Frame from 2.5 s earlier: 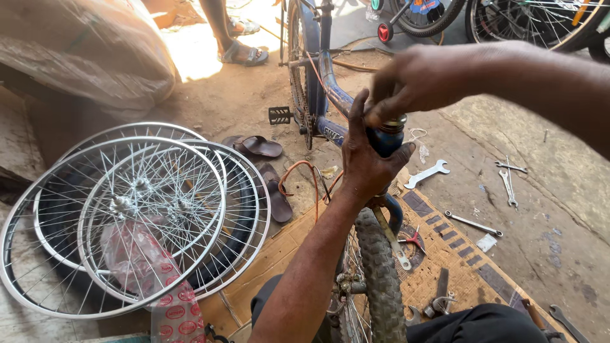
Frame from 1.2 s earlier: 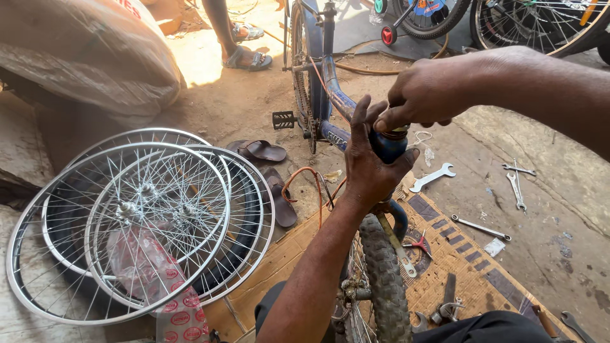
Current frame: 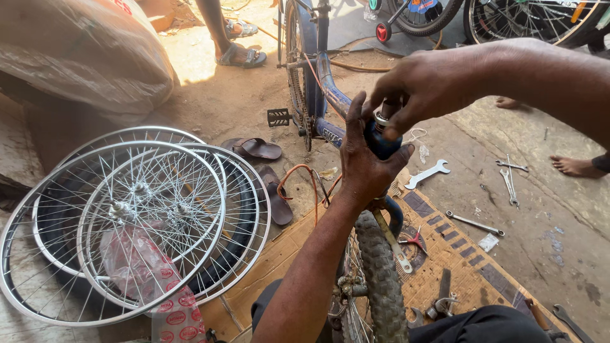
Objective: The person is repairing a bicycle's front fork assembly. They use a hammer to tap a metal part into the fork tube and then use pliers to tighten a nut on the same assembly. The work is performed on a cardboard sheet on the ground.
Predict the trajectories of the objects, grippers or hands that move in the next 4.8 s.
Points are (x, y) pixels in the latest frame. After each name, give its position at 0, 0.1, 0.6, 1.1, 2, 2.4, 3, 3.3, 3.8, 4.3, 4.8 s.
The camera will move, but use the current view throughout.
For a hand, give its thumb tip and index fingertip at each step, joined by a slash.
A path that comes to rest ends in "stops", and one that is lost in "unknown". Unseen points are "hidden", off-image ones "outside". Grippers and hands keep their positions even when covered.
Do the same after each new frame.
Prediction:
silver threaded headset ring nut: (385, 119) (392, 127) (386, 123) (391, 124) (386, 123) (394, 127) (392, 125) (394, 124) (394, 130) (390, 121) (389, 121)
right hand: (382, 135)/(382, 115) (375, 127)/(396, 112) (387, 136)/(369, 116) (400, 136)/(384, 122) (385, 131)/(376, 121) (373, 126)/(408, 117) (400, 131)/(376, 125) (389, 129)/(389, 114) (381, 130)/(403, 114) (384, 130)/(392, 115) (402, 130)/(373, 116)

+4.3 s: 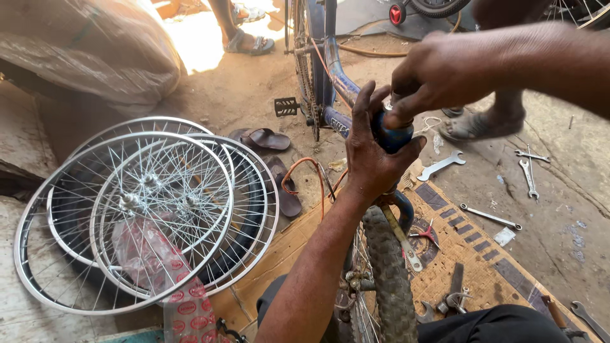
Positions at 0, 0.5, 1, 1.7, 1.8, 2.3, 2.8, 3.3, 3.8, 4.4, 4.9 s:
right hand: (392, 122)/(400, 106) (410, 122)/(380, 107) (407, 124)/(374, 116) (393, 123)/(384, 104) (383, 117)/(395, 106) (401, 121)/(399, 108) (396, 111)/(400, 97) (399, 108)/(405, 97) (393, 112)/(405, 103) (386, 117)/(368, 110) (388, 119)/(368, 107)

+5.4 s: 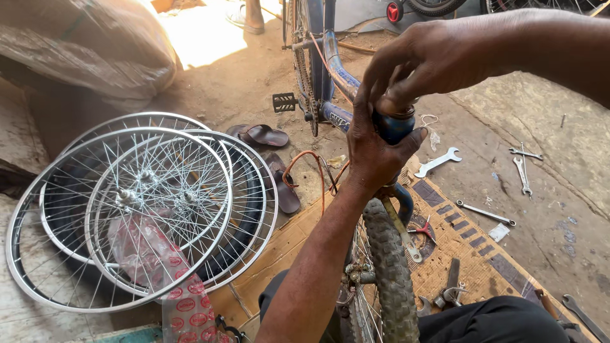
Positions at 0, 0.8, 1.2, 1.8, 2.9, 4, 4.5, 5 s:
silver threaded headset ring nut: (394, 106) (398, 104) (397, 99) (397, 102) (384, 94) stops
blue bicycle with front fork and wheel: (395, 130) (394, 130) (394, 139) (392, 142) (382, 132) (383, 139) stops
left hand: (424, 132)/(369, 75) (426, 132)/(374, 77) (341, 107)/(349, 82) (310, 111)/(335, 105) (329, 66)/(335, 59) (328, 53)/(370, 71) (328, 54)/(367, 71) (327, 53)/(365, 69)
right hand: (395, 105)/(381, 94) (393, 114)/(372, 100) (399, 114)/(405, 95) (386, 104)/(403, 90) (378, 104)/(391, 87) (373, 100)/(395, 95) (377, 99)/(400, 92) (378, 101)/(393, 94)

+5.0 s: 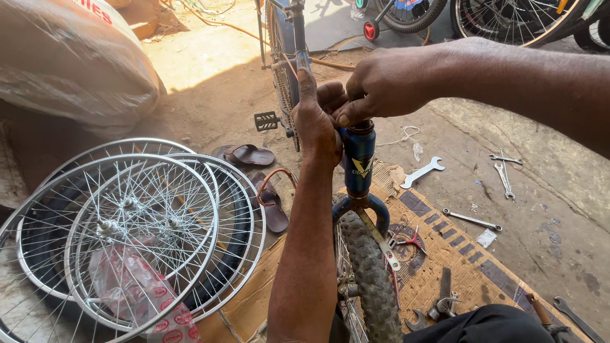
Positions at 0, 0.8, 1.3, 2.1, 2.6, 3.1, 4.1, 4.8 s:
silver threaded headset ring nut: (359, 115) (374, 105) (374, 105) (374, 105) (374, 105) (377, 107) (370, 108) (367, 107)
blue bicycle with front fork and wheel: (358, 154) (368, 142) (364, 148) (363, 147) (360, 150) (375, 152) (378, 161) (375, 155)
left hand: (297, 76)/(337, 88) (332, 30)/(377, 65) (358, 29)/(385, 67) (387, 29)/(378, 44) (378, 32)/(374, 47) (386, 92)/(393, 91) (402, 108)/(381, 104) (407, 107)/(382, 96)
right hand: (349, 121)/(365, 112) (400, 90)/(363, 92) (401, 98)/(402, 94) (396, 89)/(381, 93) (394, 93)/(384, 95) (403, 115)/(375, 126) (386, 138)/(374, 145) (391, 145)/(367, 150)

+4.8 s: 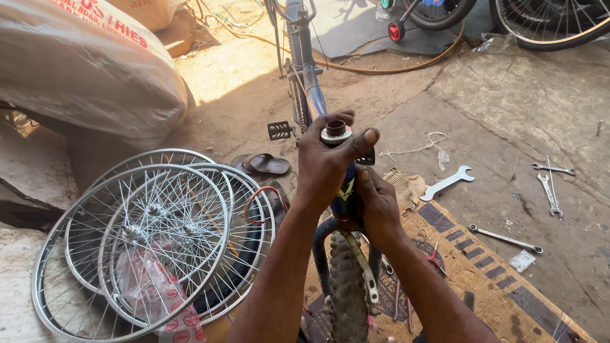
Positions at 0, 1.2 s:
left hand: (365, 138)/(350, 122) (348, 138)/(348, 131)

